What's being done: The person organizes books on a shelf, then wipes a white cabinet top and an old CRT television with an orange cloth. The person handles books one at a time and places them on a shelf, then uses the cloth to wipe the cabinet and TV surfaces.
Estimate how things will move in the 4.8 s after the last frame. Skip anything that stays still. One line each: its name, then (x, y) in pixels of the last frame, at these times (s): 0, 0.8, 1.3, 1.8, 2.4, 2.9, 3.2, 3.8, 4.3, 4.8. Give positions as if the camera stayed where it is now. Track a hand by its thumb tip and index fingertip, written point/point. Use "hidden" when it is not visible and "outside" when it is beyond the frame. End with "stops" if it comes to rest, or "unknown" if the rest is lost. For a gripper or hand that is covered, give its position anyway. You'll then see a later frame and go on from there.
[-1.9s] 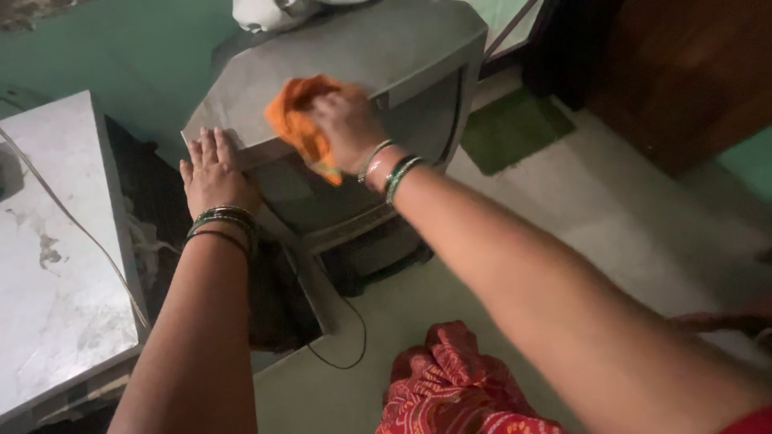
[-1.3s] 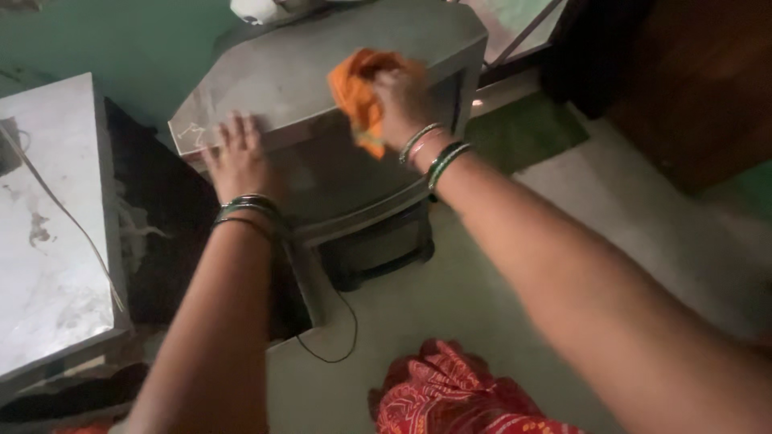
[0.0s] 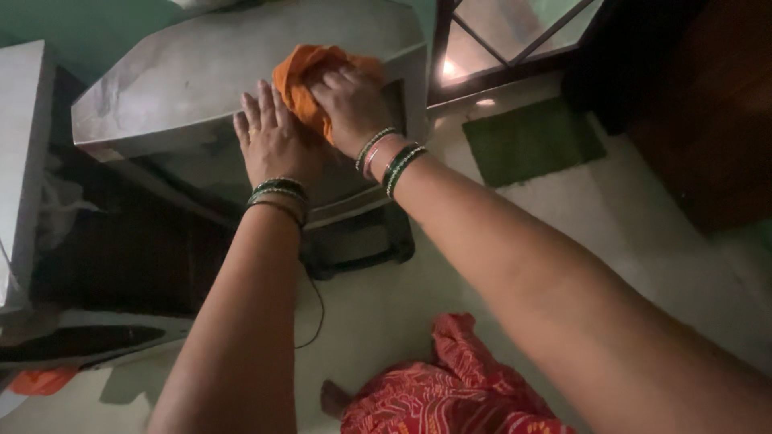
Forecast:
orange cloth: (309, 80) (411, 58) (399, 92) (370, 82) (415, 58) (256, 91) (347, 65) (209, 79) (339, 37) (238, 81)
left hand: (310, 121)/(270, 81) (315, 137)/(272, 82) (311, 143)/(272, 89) (310, 145)/(272, 91) (246, 148)/(209, 97) (221, 149)/(187, 92) (196, 163)/(158, 97) (201, 152)/(152, 86) (182, 148)/(144, 78) (195, 132)/(150, 79)
right hand: (333, 102)/(318, 84) (413, 64)/(420, 45) (388, 91)/(394, 89) (351, 122)/(369, 92) (402, 71)/(404, 47) (250, 130)/(244, 110) (340, 79)/(340, 63) (198, 117)/(194, 96) (328, 52)/(331, 31) (251, 115)/(237, 90)

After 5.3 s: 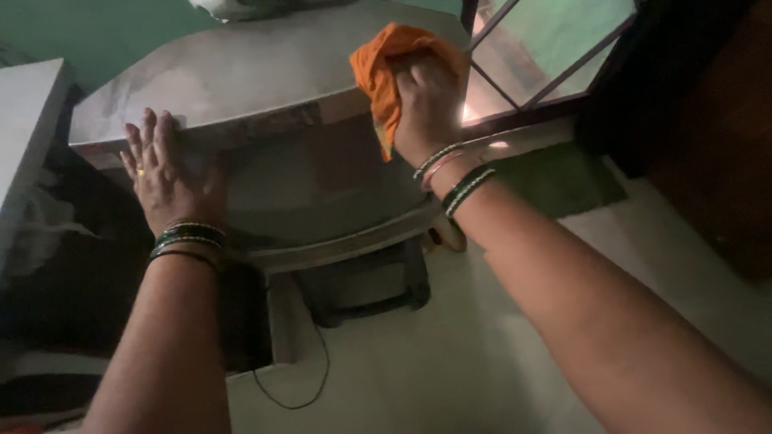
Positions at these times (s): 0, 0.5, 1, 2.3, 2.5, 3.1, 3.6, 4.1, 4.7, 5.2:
orange cloth: (392, 70) (306, 71) (299, 45) outside (266, 39) (388, 2) (319, 70) (299, 48) outside (374, 111)
left hand: (208, 153)/(166, 114) (205, 131)/(152, 88) (187, 104)/(129, 52) (213, 79)/(153, 30) (215, 81)/(159, 31) (237, 98)/(185, 43) (246, 107)/(198, 45) (254, 76)/(197, 20) (279, 86)/(228, 26) (295, 118)/(255, 63)
right hand: (390, 90)/(388, 62) (307, 104)/(302, 84) (303, 68)/(296, 33) (299, 23)/outside (262, 82)/(245, 60) (374, 18)/(375, 8) (321, 105)/(304, 80) (293, 89)/(278, 55) outside (349, 130)/(364, 96)

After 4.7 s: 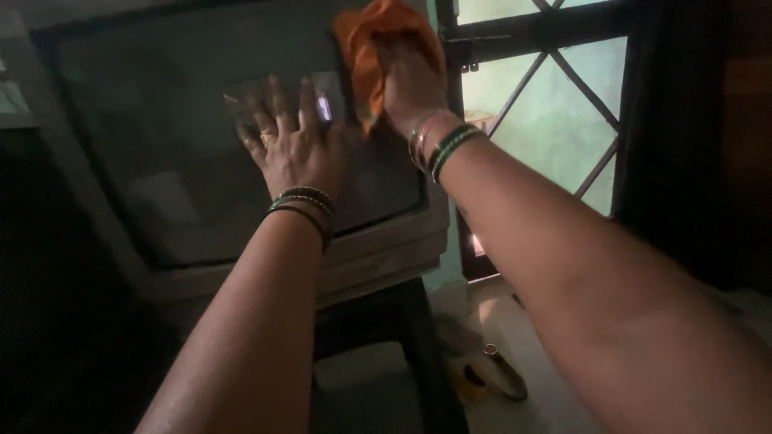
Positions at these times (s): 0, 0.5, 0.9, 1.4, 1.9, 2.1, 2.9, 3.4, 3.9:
orange cloth: (379, 48) (425, 150) (424, 89) (441, 109) (409, 87) (409, 78) (391, 119) (386, 186) (403, 203)
left hand: (340, 124)/(304, 78) (351, 158)/(321, 112) (347, 168)/(316, 115) (346, 171)/(313, 113) (348, 191)/(318, 121) (349, 195)/(322, 124) (320, 205)/(326, 135) (309, 216)/(322, 148) (331, 254)/(325, 194)
right hand: (379, 62)/(364, 45) (402, 168)/(414, 139) (420, 116)/(423, 80) (426, 116)/(438, 96) (412, 92)/(415, 78) (425, 70)/(423, 78) (400, 102)/(405, 97) (396, 202)/(390, 201) (405, 213)/(403, 194)

